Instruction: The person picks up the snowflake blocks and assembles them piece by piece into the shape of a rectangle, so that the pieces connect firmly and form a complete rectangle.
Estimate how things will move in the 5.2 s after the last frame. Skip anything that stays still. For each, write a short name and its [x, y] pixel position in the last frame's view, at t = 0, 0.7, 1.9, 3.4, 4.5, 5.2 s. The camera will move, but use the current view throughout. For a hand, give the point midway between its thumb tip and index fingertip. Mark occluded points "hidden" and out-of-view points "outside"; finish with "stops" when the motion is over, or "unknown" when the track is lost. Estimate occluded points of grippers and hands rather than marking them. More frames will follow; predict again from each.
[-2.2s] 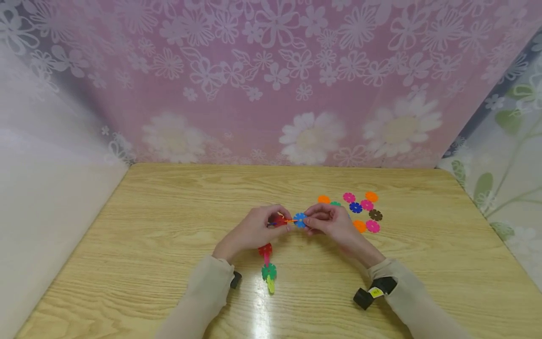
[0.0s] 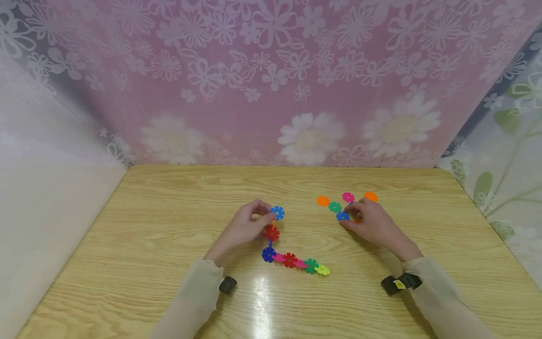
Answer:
multicolored snowflake block chain: [276, 253] [276, 255] [281, 260] stops
blue snowflake block: [343, 218] [333, 218] [289, 220] stops
left hand: [280, 214] [276, 214] [280, 221] [283, 222] [291, 224] [291, 224]
right hand: [347, 219] [338, 217] [297, 222] [294, 223] [306, 219] [342, 207]

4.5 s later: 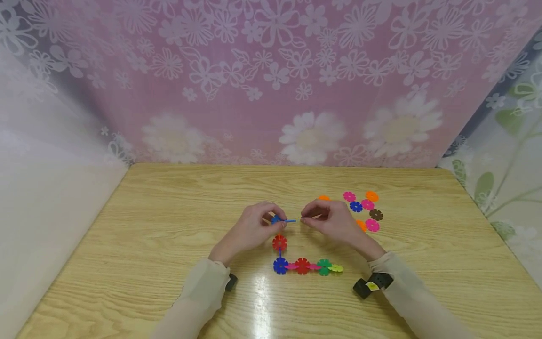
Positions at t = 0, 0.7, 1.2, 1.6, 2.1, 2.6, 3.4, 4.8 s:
green snowflake block: [336, 206] [336, 206] [337, 206] [338, 208] [337, 210] [323, 216] [303, 221] [301, 221]
right hand: [308, 218] [343, 207] [341, 208] [343, 209] [344, 208] [329, 214] [311, 217] [308, 217]

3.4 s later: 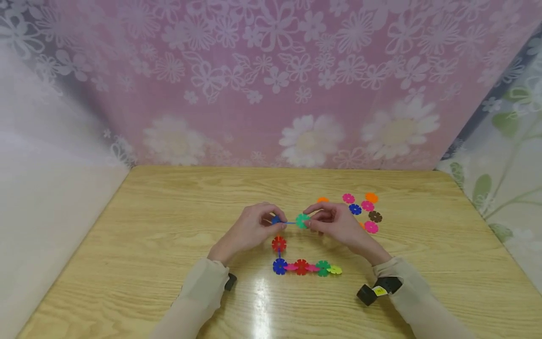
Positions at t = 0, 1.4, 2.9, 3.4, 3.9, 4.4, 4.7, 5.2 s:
left hand: [291, 225] [293, 225] [292, 226] [301, 225] stops
right hand: [310, 218] [308, 219] [304, 220] [308, 217] [328, 215] [359, 217] [367, 225] [362, 230]

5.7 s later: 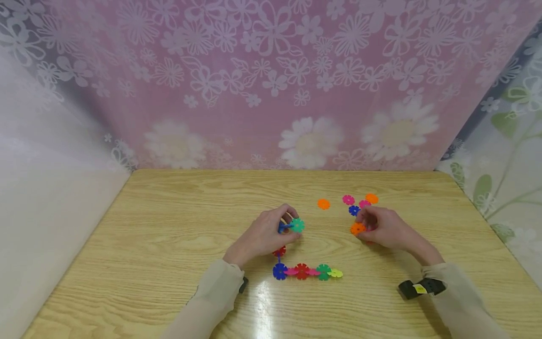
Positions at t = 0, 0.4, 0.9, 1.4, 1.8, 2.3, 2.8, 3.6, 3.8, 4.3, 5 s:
orange snowflake block: [357, 228] [350, 226] [330, 228] [315, 228] [312, 227] stops
right hand: [362, 230] [356, 228] [338, 230] [324, 229] [321, 229] stops

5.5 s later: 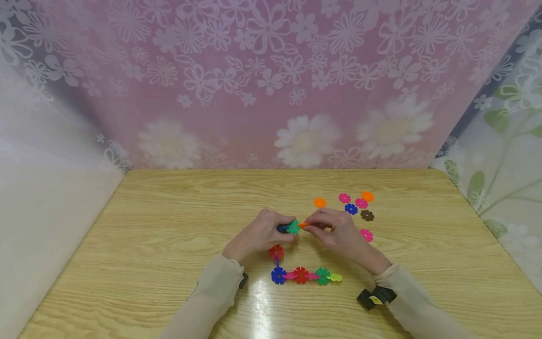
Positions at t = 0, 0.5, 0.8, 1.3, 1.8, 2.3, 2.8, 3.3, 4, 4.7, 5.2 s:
pink snowflake block: [366, 235] [366, 235] [366, 235] [366, 235] [366, 235] [366, 235] [366, 235] [366, 235] [367, 234] [349, 227] [332, 228]
right hand: [310, 228] [315, 226] [315, 226] [316, 224] [313, 225] [313, 226] [315, 227] [358, 228] [369, 237] [354, 226] [337, 226]

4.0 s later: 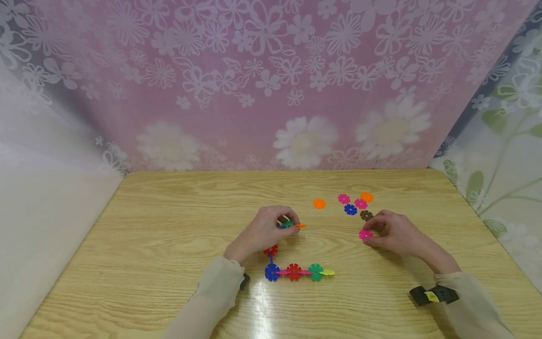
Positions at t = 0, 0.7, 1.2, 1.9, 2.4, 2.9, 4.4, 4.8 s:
pink snowflake block: [366, 234] [348, 227] [331, 229] [316, 227] [311, 224] [311, 224] [307, 224] [312, 222]
left hand: [305, 228] [307, 229] [308, 229] [307, 229] [306, 228] [304, 229] [310, 226] [316, 225]
right hand: [368, 237] [353, 226] [337, 227] [323, 225] [321, 224] [321, 223] [348, 210] [356, 210]

